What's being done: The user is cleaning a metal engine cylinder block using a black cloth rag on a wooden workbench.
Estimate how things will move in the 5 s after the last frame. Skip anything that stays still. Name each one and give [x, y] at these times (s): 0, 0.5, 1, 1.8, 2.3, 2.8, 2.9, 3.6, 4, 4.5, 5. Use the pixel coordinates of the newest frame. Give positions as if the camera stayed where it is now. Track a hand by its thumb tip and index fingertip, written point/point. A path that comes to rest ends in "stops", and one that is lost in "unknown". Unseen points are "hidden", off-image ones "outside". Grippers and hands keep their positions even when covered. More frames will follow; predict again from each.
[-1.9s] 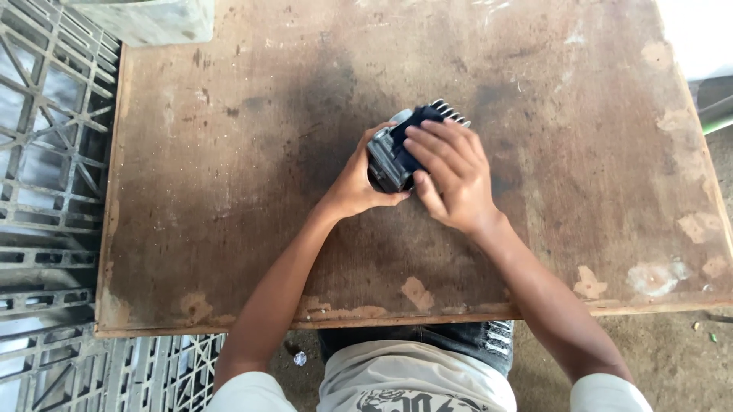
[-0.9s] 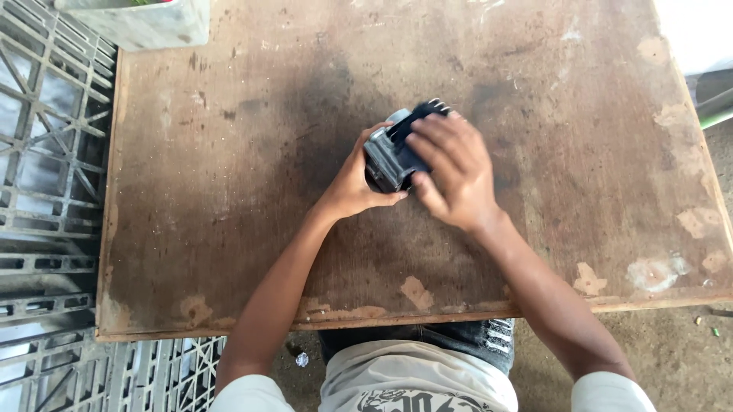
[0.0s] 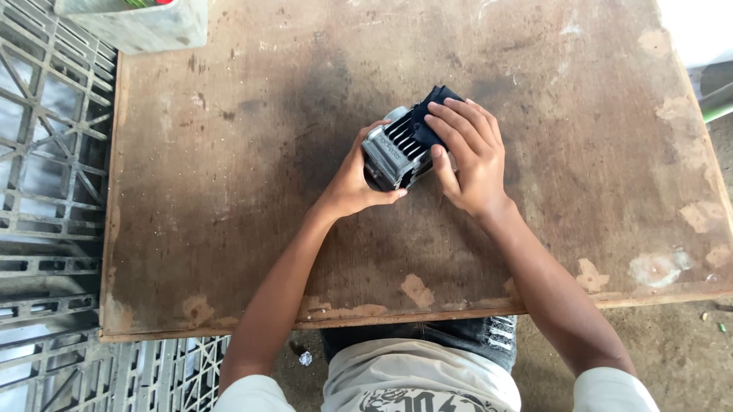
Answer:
folded black cloth rag: [435, 117] [417, 134] [431, 120] [430, 127] [422, 126] [422, 133] [413, 133] [415, 132] [418, 131] [432, 124] [414, 133]
right hand: [430, 154]/[422, 118] [416, 173]/[407, 136] [430, 155]/[418, 122] [423, 167]/[412, 131] [423, 159]/[411, 126] [418, 167]/[408, 133] [418, 165]/[406, 133] [421, 166]/[411, 134] [419, 165]/[410, 134] [425, 160]/[416, 128] [418, 165]/[407, 134]

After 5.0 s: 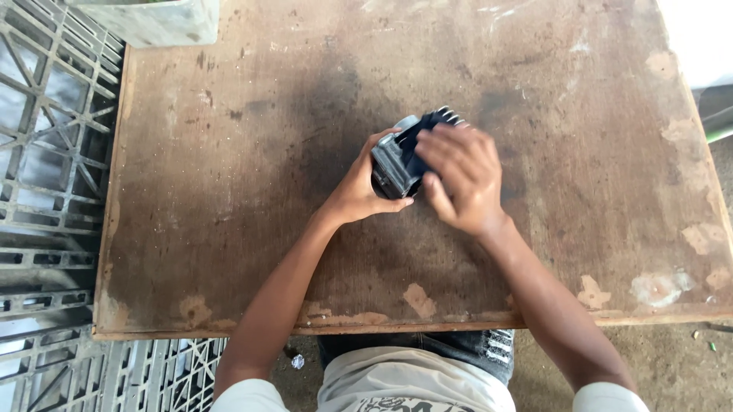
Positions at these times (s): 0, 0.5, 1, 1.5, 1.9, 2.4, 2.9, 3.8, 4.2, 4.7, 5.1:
folded black cloth rag: [425, 141] [439, 139] [427, 142] [432, 145] [427, 146] [438, 129] [426, 143] [426, 143] [424, 141] [437, 134] [425, 146]

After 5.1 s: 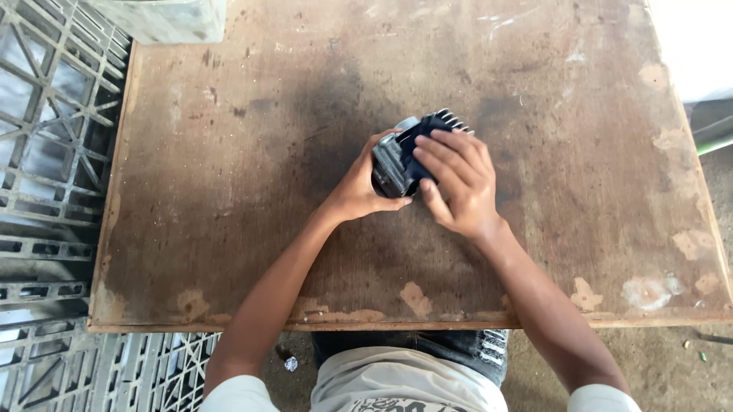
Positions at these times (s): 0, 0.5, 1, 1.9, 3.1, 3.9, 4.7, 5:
folded black cloth rag: [424, 147] [434, 133] [424, 146] [432, 139] [439, 130] [428, 143] stops
right hand: [422, 177]/[414, 147] [431, 166]/[419, 137] [425, 178]/[414, 147] [429, 174]/[419, 142] [432, 161]/[424, 134] [426, 174]/[418, 144] [431, 171]/[423, 145] [424, 172]/[424, 145]

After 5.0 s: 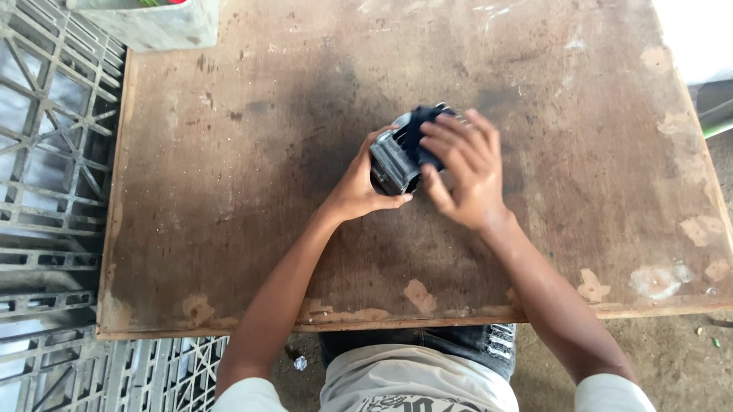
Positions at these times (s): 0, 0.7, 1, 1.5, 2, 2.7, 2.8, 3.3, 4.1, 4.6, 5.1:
folded black cloth rag: [428, 135] [434, 129] [426, 136] [436, 132] [436, 132] [438, 126] [436, 130] [427, 138] [424, 138] [414, 142] [444, 122]
right hand: [423, 166]/[421, 138] [433, 160]/[430, 134] [434, 163]/[426, 139] [444, 161]/[428, 143] [454, 155]/[434, 141] [452, 149]/[431, 121] [450, 155]/[423, 132] [454, 157]/[423, 127] [445, 149]/[409, 139] [439, 153]/[402, 144] [462, 144]/[428, 126]

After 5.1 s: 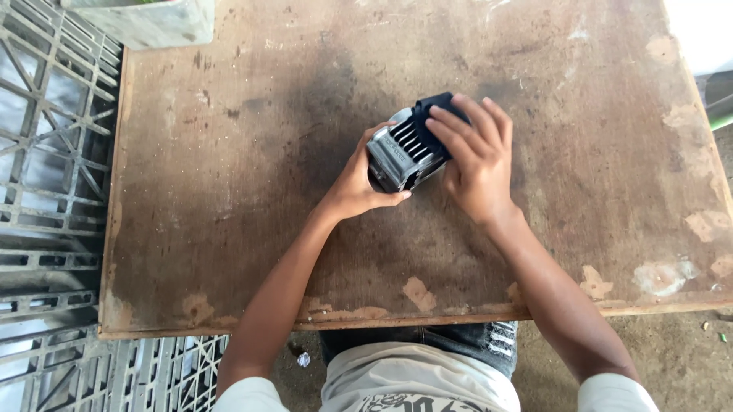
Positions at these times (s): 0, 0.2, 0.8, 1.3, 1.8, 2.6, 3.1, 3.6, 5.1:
folded black cloth rag: [439, 121] [416, 134] [431, 128] [417, 136] [433, 122] [430, 118] [404, 138] [432, 120] [414, 137]
right hand: [458, 143]/[423, 125] [448, 160]/[409, 134] [443, 173]/[417, 131] [421, 176]/[408, 139] [438, 152]/[422, 124] [428, 152]/[418, 118] [406, 172]/[397, 137] [433, 152]/[418, 121] [418, 171]/[405, 138]

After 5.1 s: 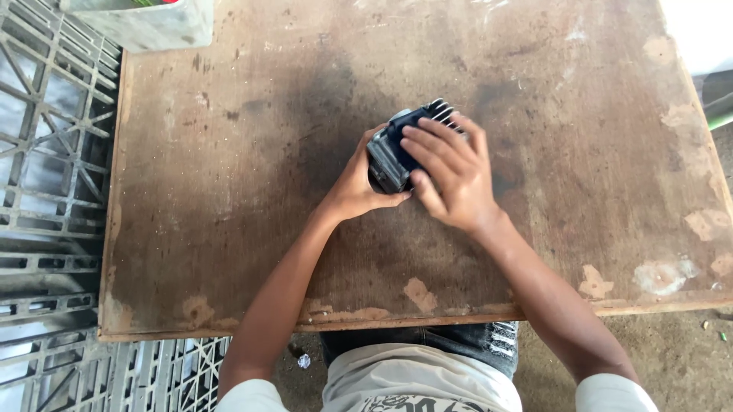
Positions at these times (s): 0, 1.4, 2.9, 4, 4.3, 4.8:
folded black cloth rag: [412, 137] [432, 121] [442, 116] [434, 118] [413, 133] [432, 118]
right hand: [416, 171]/[404, 138] [429, 160]/[418, 124] [438, 149]/[430, 116] [428, 153]/[418, 123] [420, 168]/[405, 136] [433, 152]/[418, 124]

